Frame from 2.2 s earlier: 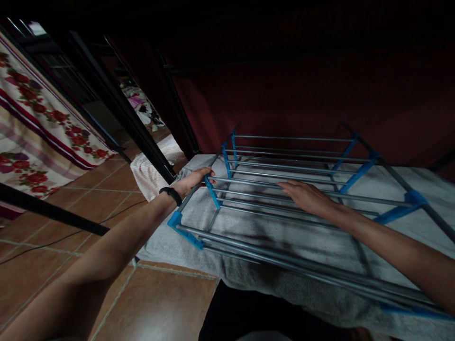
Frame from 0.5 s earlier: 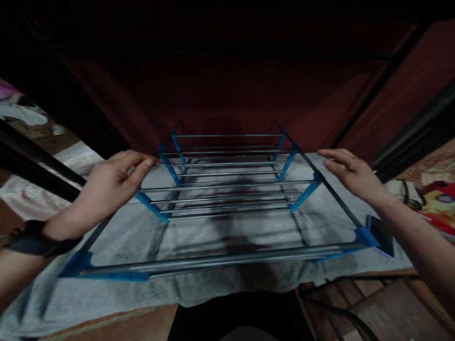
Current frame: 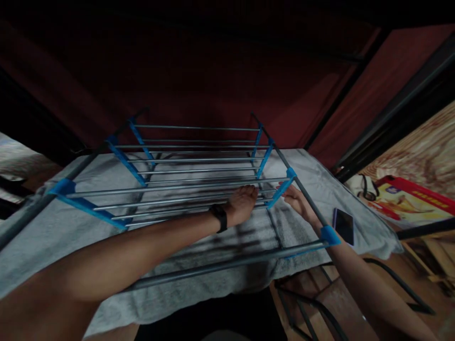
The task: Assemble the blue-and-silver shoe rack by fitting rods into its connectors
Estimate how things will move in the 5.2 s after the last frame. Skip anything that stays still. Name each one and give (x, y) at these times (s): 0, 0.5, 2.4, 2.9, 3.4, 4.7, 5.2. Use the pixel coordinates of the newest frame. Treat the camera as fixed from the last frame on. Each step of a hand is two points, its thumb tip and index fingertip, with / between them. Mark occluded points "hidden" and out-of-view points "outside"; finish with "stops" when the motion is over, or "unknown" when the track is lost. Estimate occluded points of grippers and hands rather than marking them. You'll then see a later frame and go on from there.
blue-and-silver shoe rack: (199, 188) (206, 184) hidden (204, 193) (199, 198) (196, 200) (197, 201)
left hand: (250, 205)/(258, 193) (278, 195)/(279, 191) unknown

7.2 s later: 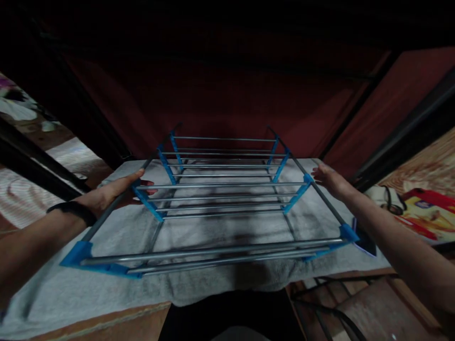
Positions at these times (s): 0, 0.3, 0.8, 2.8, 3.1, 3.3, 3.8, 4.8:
blue-and-silver shoe rack: (224, 191) (223, 191) (222, 192) (232, 202) (230, 203) (229, 202) (226, 205) (228, 208)
left hand: (148, 174)/(151, 179) (147, 170)/(154, 180) (147, 171)/(154, 180) (121, 242)/(131, 239) (128, 280)/(132, 262) (133, 279)/(129, 254) (132, 272)/(127, 260) (122, 266)/(125, 263)
right hand: (318, 163)/(307, 170) (308, 168)/(294, 179) (306, 169)/(294, 179) unknown

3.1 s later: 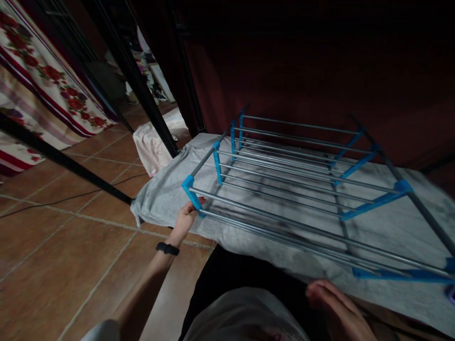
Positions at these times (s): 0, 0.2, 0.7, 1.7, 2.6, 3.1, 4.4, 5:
blue-and-silver shoe rack: (284, 185) (285, 183) (283, 184) (285, 187) (282, 176) (291, 174) (294, 176) (292, 177)
left hand: (201, 212)/(203, 202) (204, 213)/(202, 196) (205, 207)/(202, 199) (202, 200)/(201, 199) (206, 199)/(204, 197) (225, 235)/(230, 222) (245, 221)/(256, 215) (245, 219)/(256, 214)

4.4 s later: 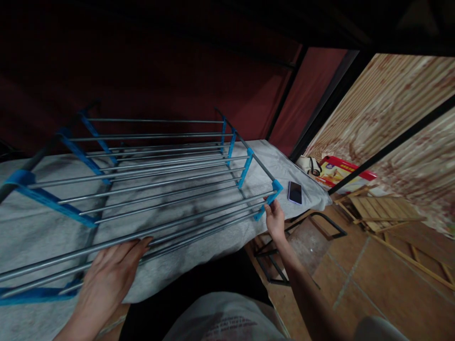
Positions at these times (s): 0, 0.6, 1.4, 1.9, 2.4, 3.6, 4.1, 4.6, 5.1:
blue-and-silver shoe rack: (178, 178) (177, 179) (179, 179) (173, 185) (179, 187) (176, 189) (171, 180) (173, 179) (180, 182)
left hand: (136, 258)/(152, 241) (136, 257)/(152, 240) (134, 257)/(151, 241) (143, 263)/(155, 241) (54, 307)/(15, 308) (51, 288)/(57, 290) (69, 281)/(60, 289) (71, 283)/(69, 284) unknown
right hand: (267, 205)/(265, 199) (265, 205)/(264, 200) (265, 206)/(264, 200) (263, 209)/(265, 201) (203, 257)/(193, 247) (192, 246)/(177, 243) (254, 232)/(253, 225) (259, 220)/(257, 211) (258, 221)/(260, 218)

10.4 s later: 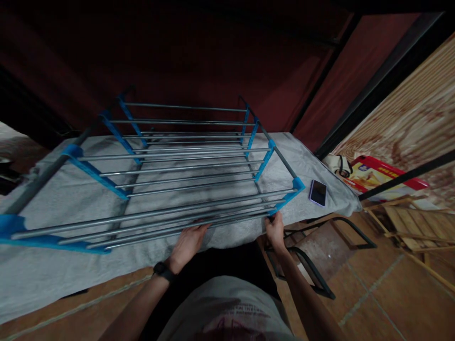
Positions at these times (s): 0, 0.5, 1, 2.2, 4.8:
blue-and-silver shoe rack: (196, 168) (201, 170) (202, 173) (204, 172) (198, 165)
left hand: (204, 232)/(213, 225) (203, 235)/(211, 228) (194, 239)/(201, 231) (110, 257)/(110, 251) unknown
right hand: (267, 219)/(269, 213) (262, 222)/(268, 212) (260, 236)/(262, 228) (232, 230)/(226, 224) (267, 219)/(270, 215)

